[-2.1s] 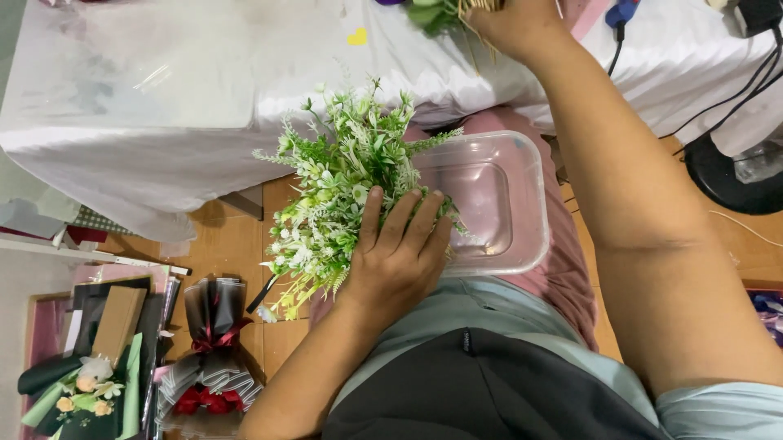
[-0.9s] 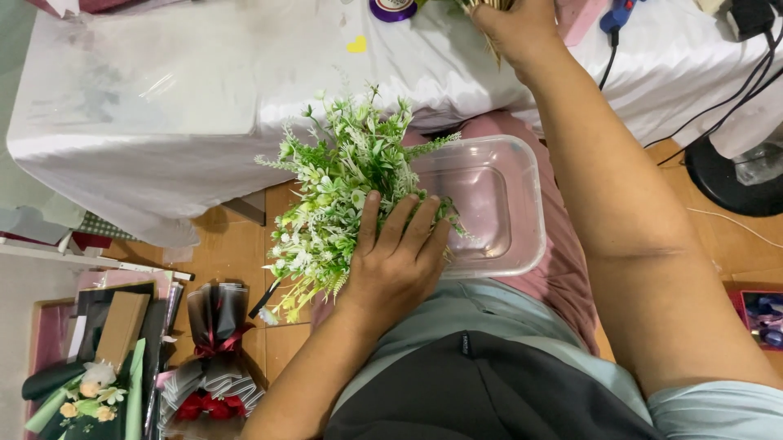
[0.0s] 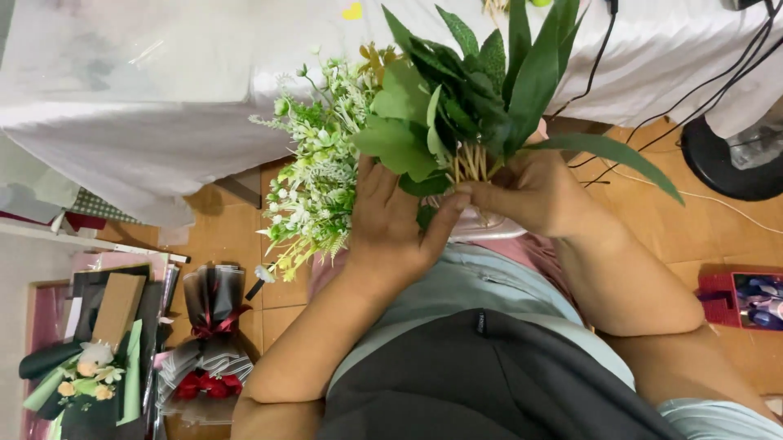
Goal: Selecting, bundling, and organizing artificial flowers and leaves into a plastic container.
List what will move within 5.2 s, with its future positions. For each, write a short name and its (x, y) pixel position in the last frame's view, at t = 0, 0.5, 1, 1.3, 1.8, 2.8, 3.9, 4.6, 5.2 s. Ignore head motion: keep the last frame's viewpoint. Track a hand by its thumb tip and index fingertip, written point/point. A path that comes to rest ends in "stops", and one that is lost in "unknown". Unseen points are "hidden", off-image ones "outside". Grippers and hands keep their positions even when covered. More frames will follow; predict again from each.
bunch of artificial green leaves: (471, 108) (469, 104) (456, 109) (428, 114) (405, 121) (401, 123) (396, 125) (394, 129) (387, 131)
left hand: (462, 197)/(435, 167) (458, 193)/(455, 163) (460, 202)/(447, 148) (453, 192)/(445, 167) (452, 195)/(440, 165) (453, 204)/(447, 165) (442, 193)/(436, 184) (437, 202)/(424, 186) (374, 175)/(420, 179)
right hand: (464, 192)/(498, 216) (447, 198)/(473, 211) (443, 159)/(461, 166) (450, 183)/(461, 171) (457, 173)/(468, 168) (455, 168)/(469, 156) (454, 176)/(456, 139) (469, 187)/(474, 155) (454, 190)/(466, 156)

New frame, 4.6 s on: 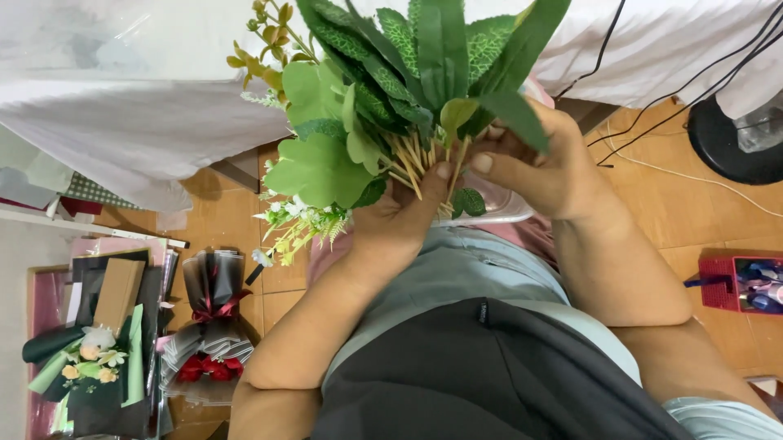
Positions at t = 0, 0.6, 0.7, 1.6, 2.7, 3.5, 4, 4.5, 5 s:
bunch of artificial green leaves: (394, 104) (387, 108) (388, 108) (390, 107) (393, 105) (387, 100) (403, 103) (369, 118) (401, 109)
long two-tone green leaf sprig: hidden (524, 67) (524, 71) (520, 78) (518, 81) (541, 71) (555, 63) (588, 55) (669, 59)
left hand: (439, 182)/(425, 166) (374, 155)/(421, 159) (380, 154)/(423, 161) (452, 165)/(438, 174) (441, 173)/(445, 172) (427, 177)/(452, 150) (381, 185)/(458, 173) (368, 194)/(425, 176) (396, 183)/(380, 204)
right hand: (474, 166)/(479, 132) (457, 169)/(470, 133) (451, 176)/(465, 142) (433, 172)/(455, 155) (476, 166)/(479, 151) (485, 159)/(485, 106) (495, 160)/(542, 154) (529, 124)/(534, 77) (581, 135)/(589, 83)

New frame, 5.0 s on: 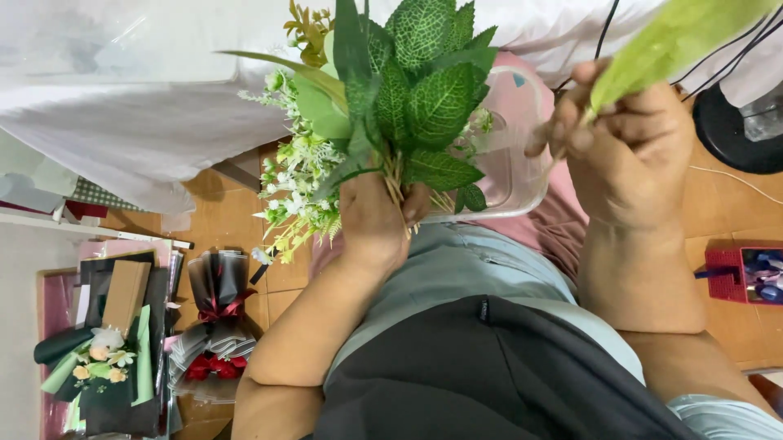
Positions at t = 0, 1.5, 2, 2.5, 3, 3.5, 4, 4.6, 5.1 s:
bunch of artificial green leaves: (391, 108) (419, 121) (415, 126) (406, 125) (374, 121) (369, 118) (327, 119) stops
long two-tone green leaf sprig: (655, 51) (618, 105) (522, 80) (503, 72) (447, 55) (440, 54) (374, 35) stops
small piece of clear tape: hidden hidden hidden (477, 174) (506, 196) (774, 96) outside outside (743, 68)
left hand: (389, 181)/(373, 203) (455, 171)/(456, 229) (472, 200)/(442, 229) (462, 196)/(432, 226) (440, 176)/(423, 225) (442, 183)/(413, 227) (415, 175)/(399, 220) (411, 175)/(403, 217) (414, 177)/(396, 217)
right hand: (569, 130)/(576, 77) (499, 185)/(507, 114) (490, 177)/(508, 104) (490, 177)/(495, 174) (521, 202)/(524, 197) outside outside outside (775, 48)/outside

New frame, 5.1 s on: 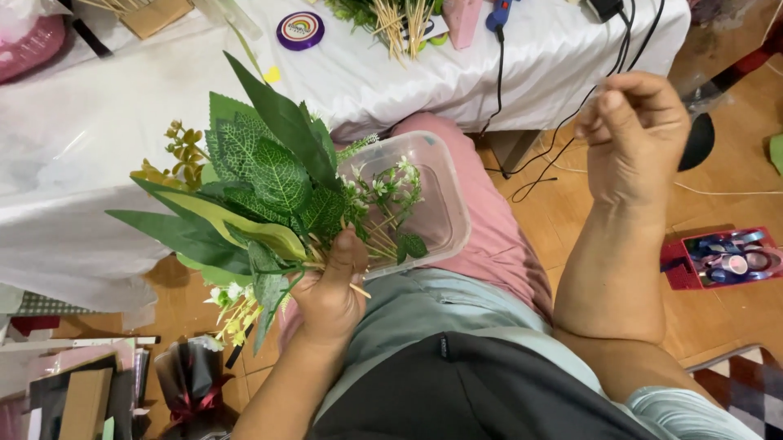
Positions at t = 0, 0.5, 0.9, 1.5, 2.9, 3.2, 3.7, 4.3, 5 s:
bunch of artificial green leaves: (257, 198) (284, 196) (295, 193) (304, 193) (289, 213) (291, 211) (299, 209) (291, 209) (315, 197)
long two-tone green leaf sprig: (288, 125) (330, 126) (346, 119) (359, 126) (405, 192) (407, 182) (395, 190) hidden hidden
small piece of clear tape: (590, 110) (501, 170) (489, 175) hidden hidden hidden hidden hidden hidden
left hand: (349, 238)/(340, 278) (366, 240)/(375, 259) (370, 236)/(366, 201) (376, 238)/(370, 225) (359, 244)/(343, 221) (359, 240)/(341, 213) (365, 260)/(334, 221) (354, 247)/(340, 206) (374, 234)/(355, 200)
right hand: (604, 94)/(613, 84) (518, 157)/(512, 166) (499, 170)/(499, 167) (522, 147)/(513, 134) (423, 196)/(402, 191) (386, 182)/(366, 178) (393, 203)/(384, 191) (383, 176)/(358, 164) (388, 244)/(392, 208)

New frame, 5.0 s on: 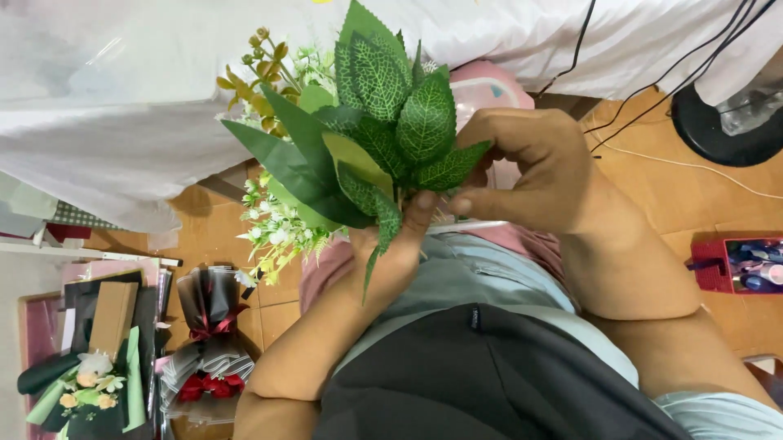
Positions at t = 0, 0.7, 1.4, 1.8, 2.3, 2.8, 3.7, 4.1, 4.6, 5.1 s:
bunch of artificial green leaves: (369, 141) (347, 149) (332, 157) (317, 159) (335, 157) (338, 154) (350, 159) (324, 167) (334, 164) (337, 164)
small green leaf sprig: hidden (442, 151) (479, 114) (440, 106) (434, 107) hidden hidden hidden hidden hidden
small green leaf sprig: hidden hidden hidden hidden hidden hidden (508, 101) (471, 99) (435, 131) (434, 128)
left hand: (430, 192)/(413, 150) (402, 194)/(438, 206) (407, 194)/(437, 178) (389, 191)/(430, 182) (402, 191)/(438, 211) (405, 190)/(438, 215) (422, 206)/(413, 170) (396, 198)/(412, 192) stops
right hand: (449, 205)/(458, 165) (451, 161)/(478, 123) (469, 139)/(508, 58) (441, 118)/(437, 78) (440, 124)/(424, 80) (463, 157)/(461, 120) (509, 129)/(517, 120) (459, 122)/(483, 67) (434, 145)/(442, 146) (425, 143)/(424, 144)

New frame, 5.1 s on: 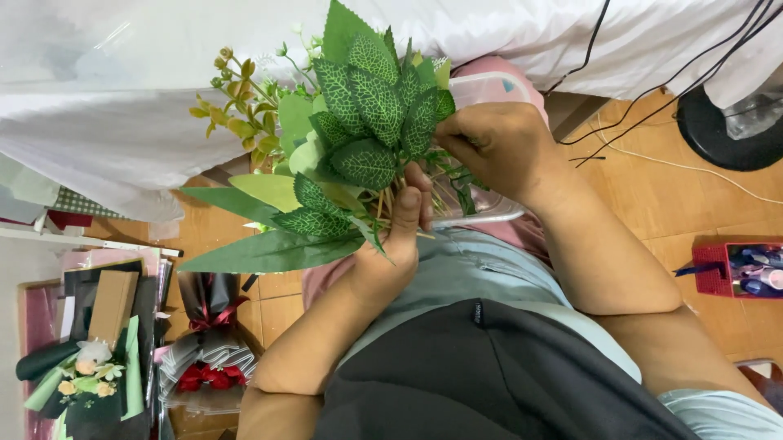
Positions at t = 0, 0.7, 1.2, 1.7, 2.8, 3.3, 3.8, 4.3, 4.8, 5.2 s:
bunch of artificial green leaves: (349, 153) (355, 151) (388, 156) (344, 158) (343, 163) (343, 160) (364, 157) (395, 156) (414, 145) (429, 153)
small green leaf sprig: hidden hidden (467, 128) (518, 109) (464, 135) (460, 142) (468, 151) hidden hidden hidden
left hand: (408, 186)/(426, 186) (417, 185)/(434, 187) (406, 182)/(429, 156) (394, 188)/(425, 166) (397, 195)/(421, 166) (397, 196)/(424, 173) (410, 195)/(438, 176) (439, 196)/(459, 194) (437, 206)/(440, 187) (428, 204)/(430, 194)
right hand: (436, 135)/(435, 137) (461, 130)/(459, 112) (462, 160)/(486, 94) (529, 118)/(566, 52) (452, 148)/(457, 136) (454, 149)/(442, 102) (459, 166)/(463, 116) (431, 187)/(451, 184) (443, 170)/(451, 165) (447, 183)/(460, 169)

